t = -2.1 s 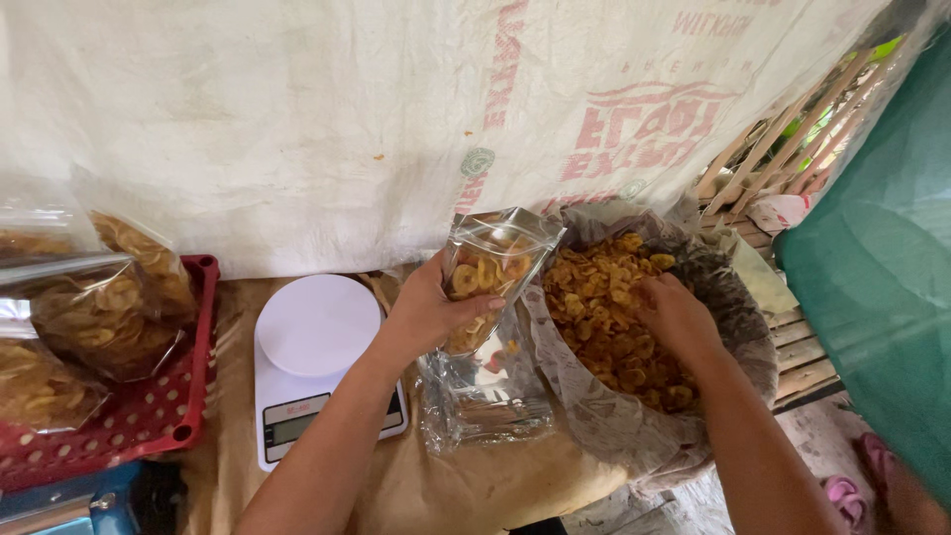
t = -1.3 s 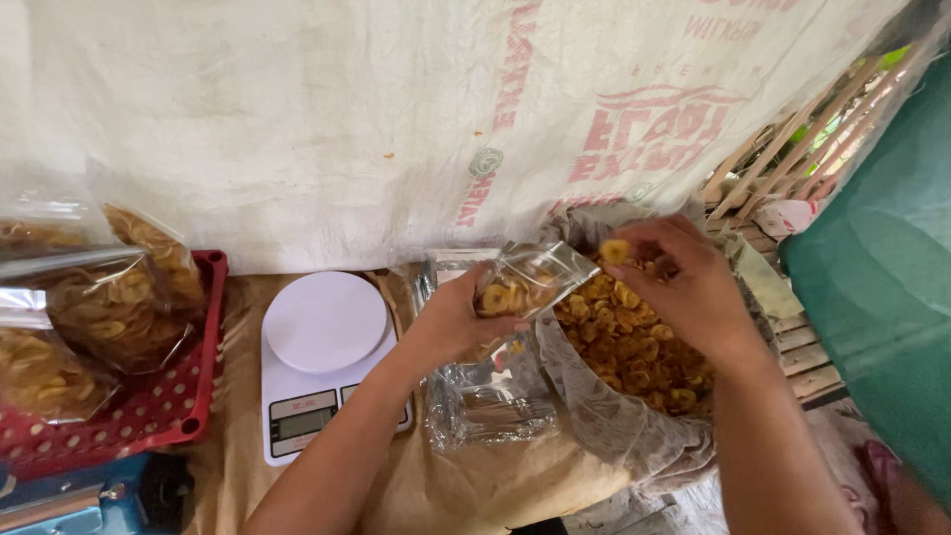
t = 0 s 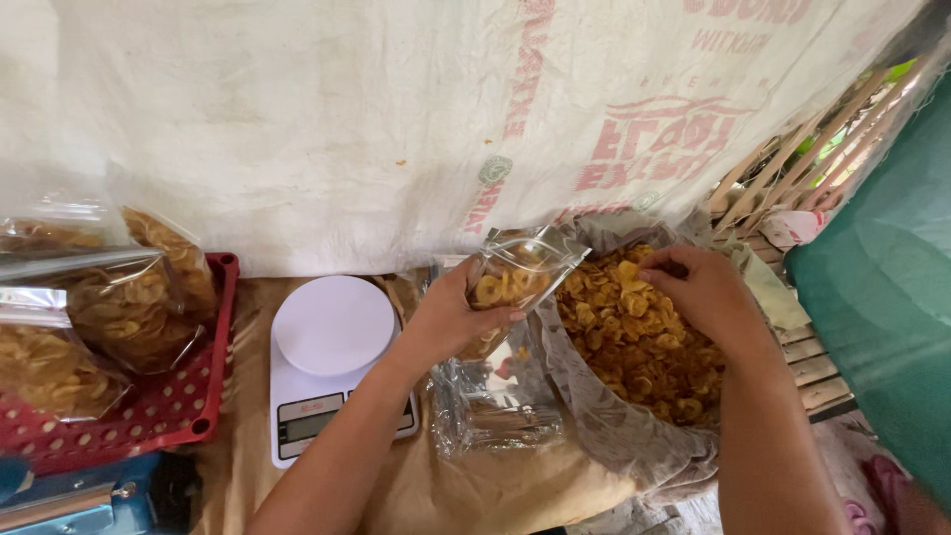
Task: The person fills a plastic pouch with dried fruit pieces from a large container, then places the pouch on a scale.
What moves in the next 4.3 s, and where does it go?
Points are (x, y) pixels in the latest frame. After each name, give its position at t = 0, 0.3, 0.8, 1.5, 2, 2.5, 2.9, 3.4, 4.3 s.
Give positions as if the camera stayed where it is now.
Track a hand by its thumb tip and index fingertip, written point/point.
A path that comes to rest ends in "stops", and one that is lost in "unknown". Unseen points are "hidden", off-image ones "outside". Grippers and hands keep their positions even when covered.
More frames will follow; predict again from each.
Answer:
yellow banana chip: (629, 272) (627, 248) hidden hidden hidden hidden hidden hidden hidden
right hand: (645, 277)/(649, 267) (640, 249)/(640, 230) (612, 228)/(608, 216) (618, 265)/(614, 261) (591, 227)/(583, 214) (612, 344)/(585, 334) (644, 298)/(640, 285) (623, 326)/(620, 308) (629, 307)/(628, 300)

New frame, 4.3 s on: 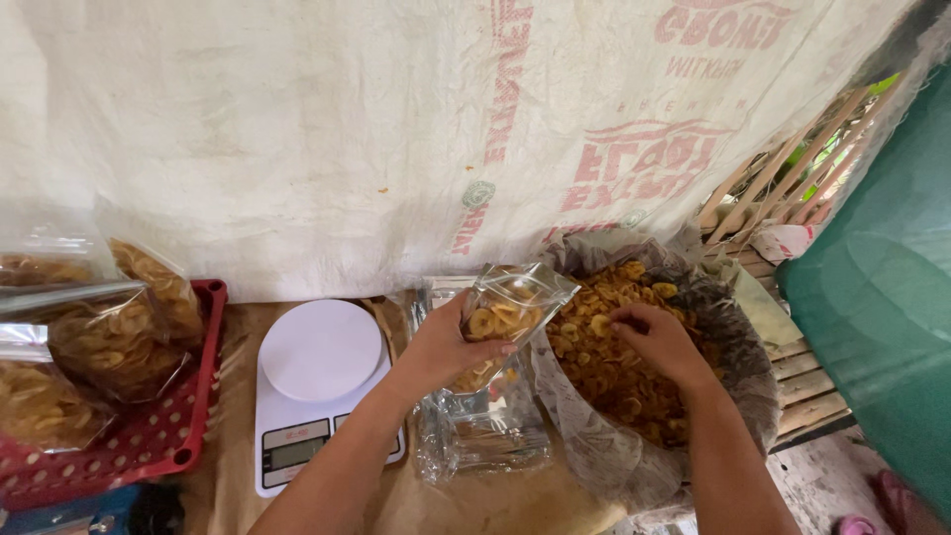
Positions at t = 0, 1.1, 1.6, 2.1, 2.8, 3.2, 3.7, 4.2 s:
clear plastic zip pouch: (505, 320) (503, 313) (493, 310) (498, 313) (508, 323) (500, 317) (489, 307) (499, 315)
right hand: (614, 328)/(614, 321) (614, 398)/(581, 388) (648, 331)/(636, 310) (631, 353)/(630, 337) (632, 281)/(627, 259) (601, 264)/(598, 242) (656, 355)/(659, 339) (650, 350)/(650, 335)

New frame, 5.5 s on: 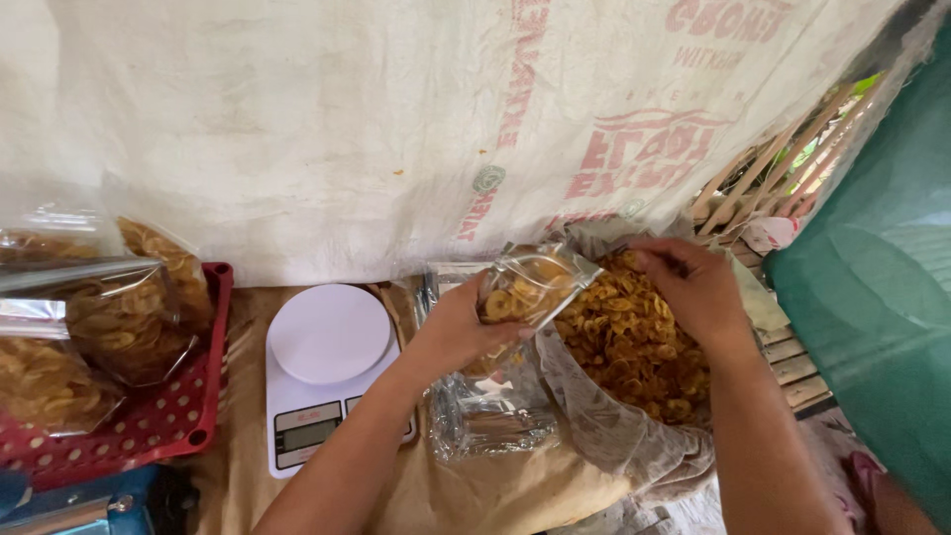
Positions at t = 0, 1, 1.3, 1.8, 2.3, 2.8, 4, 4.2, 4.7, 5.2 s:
clear plastic zip pouch: (525, 299) (524, 298) (522, 298) (520, 295) (521, 296) (525, 299) (515, 288) stops
left hand: (529, 335)/(511, 292) (529, 334)/(509, 282) (528, 335)/(509, 286) (528, 328)/(512, 282) (528, 334)/(509, 288) (530, 335)/(507, 285) (519, 327)/(502, 286) (515, 316)/(491, 277) (521, 319)/(507, 282) (520, 318)/(509, 278)
right hand: (643, 261)/(639, 246) (640, 301)/(640, 295) (649, 297)/(651, 288) (626, 332)/(633, 322) (617, 318)/(622, 308) (616, 325)/(617, 313) (634, 251)/(631, 237) (627, 384)/(609, 372) (640, 416)/(604, 392) (638, 396)/(600, 367)

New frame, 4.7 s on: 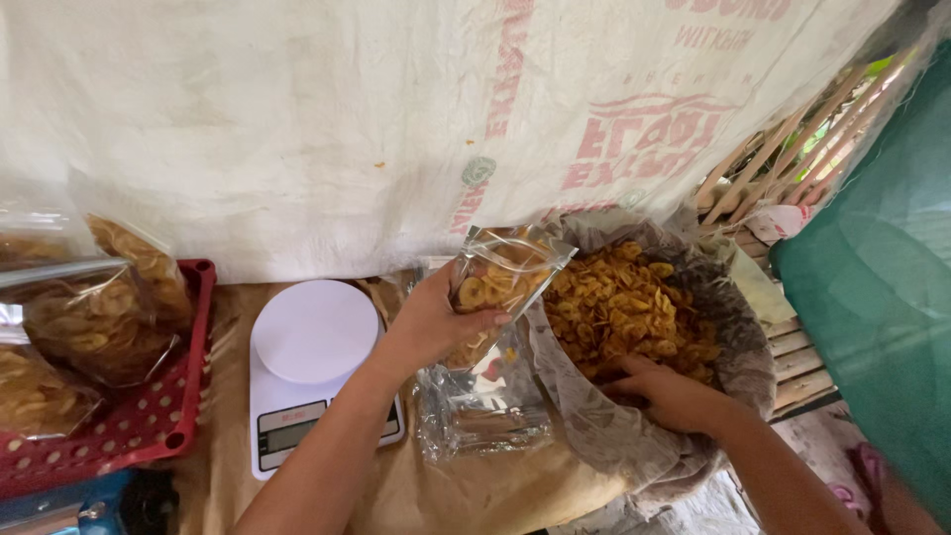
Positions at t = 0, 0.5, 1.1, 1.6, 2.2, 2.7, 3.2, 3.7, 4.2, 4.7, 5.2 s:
clear plastic zip pouch: (498, 290) (495, 288) (504, 292) (503, 290) (502, 290) (507, 300) (501, 293) (505, 294) (513, 302) stops
left hand: (506, 320)/(493, 280) (505, 319)/(494, 276) (508, 326)/(494, 281) (506, 326)/(491, 275) (509, 324)/(494, 283) (513, 337)/(494, 285) (506, 330)/(495, 282) (511, 330)/(499, 278) (521, 341)/(497, 283) stops
right hand: (635, 415)/(598, 390) (634, 395)/(594, 364) (628, 384)/(597, 367) (624, 364)/(612, 333) (612, 308)/(615, 295) (625, 257)/(631, 249) (596, 229)/(597, 219) (619, 343)/(637, 337) (637, 280)/(647, 277) (625, 251)/(628, 236) (615, 292)/(619, 276)

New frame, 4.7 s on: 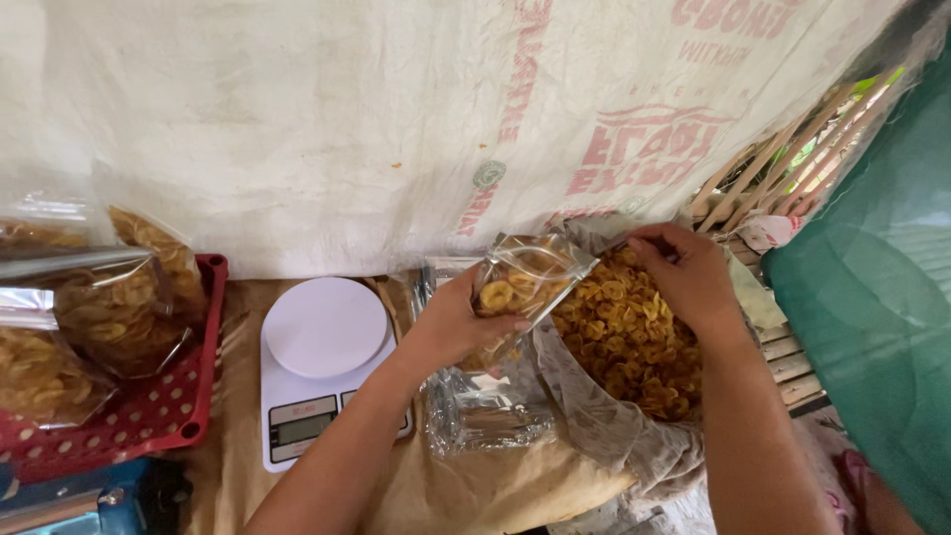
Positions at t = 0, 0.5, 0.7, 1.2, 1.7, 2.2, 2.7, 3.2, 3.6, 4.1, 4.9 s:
left hand: (521, 329)/(509, 283) (526, 330)/(506, 289) (527, 332)/(505, 284) (525, 331)/(508, 284) (523, 327)/(504, 288) (533, 339)/(511, 291) (524, 321)/(506, 284) (532, 330)/(513, 292) (530, 329)/(512, 293) (533, 340)/(522, 301) (526, 323)/(513, 283)
right hand: (629, 250)/(631, 236) (616, 292)/(620, 276) (620, 281)/(627, 275) (599, 239)/(596, 222) (647, 315)/(659, 307) (624, 252)/(619, 234) (637, 293)/(634, 280) (646, 364)/(646, 346) (627, 371)/(629, 356) (611, 263)/(609, 246) (660, 381)/(668, 363)

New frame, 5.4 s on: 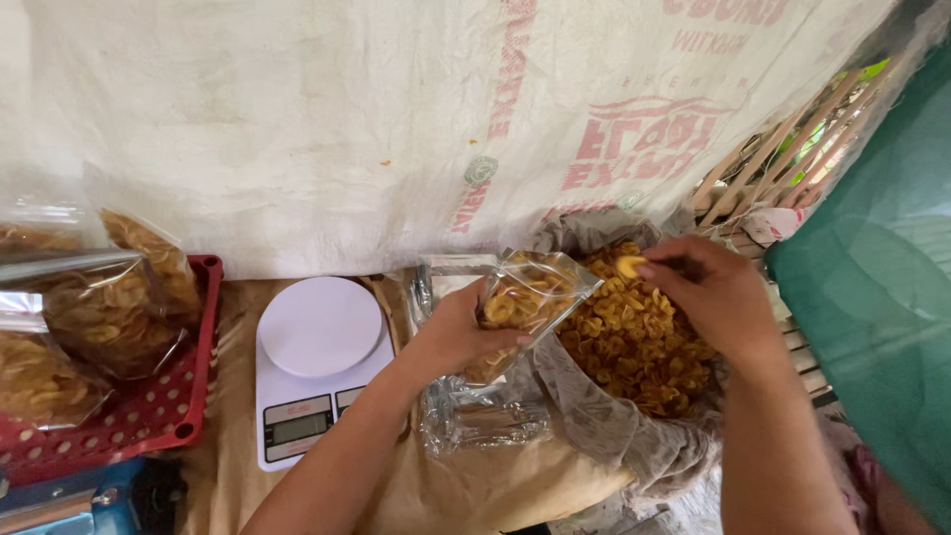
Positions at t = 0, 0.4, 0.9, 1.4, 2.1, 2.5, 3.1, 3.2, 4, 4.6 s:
left hand: (526, 343)/(511, 304) (521, 336)/(508, 293) (521, 337)/(507, 296) (519, 332)/(504, 289) (518, 333)/(500, 293) (520, 335)/(500, 298) (524, 338)/(504, 295) (524, 337)/(505, 297) (522, 336)/(503, 301) (514, 330)/(497, 290)
right hand: (645, 272)/(649, 259) (623, 264)/(624, 254) (637, 329)/(641, 317) (644, 324)/(643, 319) (663, 337)/(661, 328) (662, 353)/(659, 345) (614, 337)/(608, 319) (603, 344)/(589, 322) (605, 309)/(601, 295) (602, 234)/(598, 218)

